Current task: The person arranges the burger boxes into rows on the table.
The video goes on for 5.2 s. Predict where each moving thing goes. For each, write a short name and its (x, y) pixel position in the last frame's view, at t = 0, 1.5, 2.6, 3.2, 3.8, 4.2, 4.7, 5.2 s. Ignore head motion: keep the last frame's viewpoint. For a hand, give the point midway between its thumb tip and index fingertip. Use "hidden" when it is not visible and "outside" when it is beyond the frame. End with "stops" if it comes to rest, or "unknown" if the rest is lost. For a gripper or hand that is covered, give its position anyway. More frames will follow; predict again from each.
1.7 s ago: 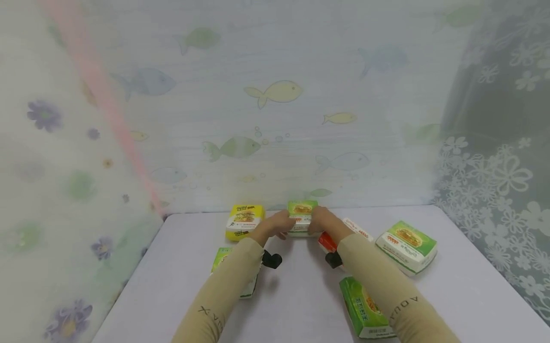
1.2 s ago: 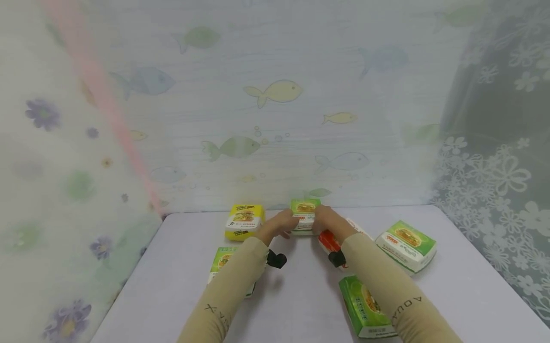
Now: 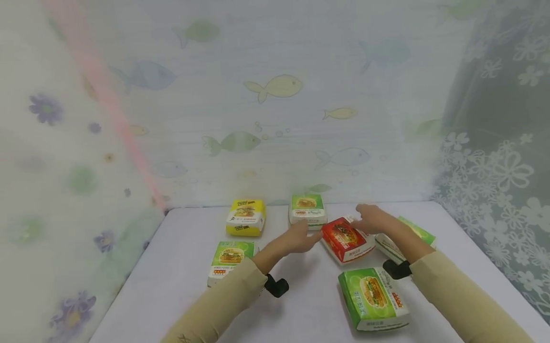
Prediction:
red and white burger box: (346, 239) (345, 243) (346, 244) (343, 249) (342, 249) (341, 248) (338, 248) (331, 245)
left hand: (312, 227) (331, 241) (325, 246) (319, 237) (323, 239) (322, 236) (322, 235) (316, 233)
right hand: (352, 218) (348, 221) (347, 231) (351, 240) (353, 245) (348, 251) (347, 261) (341, 259)

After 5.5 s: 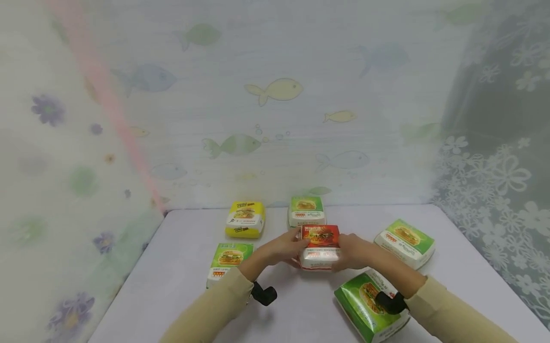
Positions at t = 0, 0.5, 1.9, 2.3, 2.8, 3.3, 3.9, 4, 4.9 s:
red and white burger box: (320, 247) (309, 256) (308, 264) stops
green and white burger box: (371, 305) (371, 305) (371, 305) (371, 305) (375, 306) (384, 306) (381, 291) stops
left hand: (307, 235) (296, 244) (292, 247) (315, 261) (358, 304) (378, 310) (365, 293) (362, 288) (372, 303)
right hand: (332, 261) (325, 272) (336, 261) (358, 263) (365, 271) (372, 274) (388, 275) (390, 275) (381, 267)

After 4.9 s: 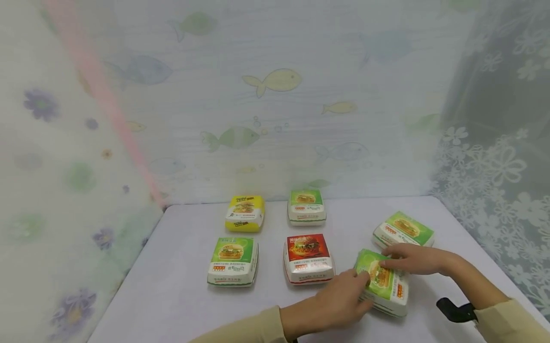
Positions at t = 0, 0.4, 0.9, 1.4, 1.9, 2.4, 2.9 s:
green and white burger box: (382, 282) (386, 280) (385, 280) (384, 281) (384, 269) (375, 232) (364, 208)
left hand: (370, 295) (364, 280) (365, 293) (366, 291) (363, 274) (354, 235) (345, 210)
right hand: (379, 259) (396, 273) (396, 275) (399, 276) (400, 266) (386, 236) (374, 205)

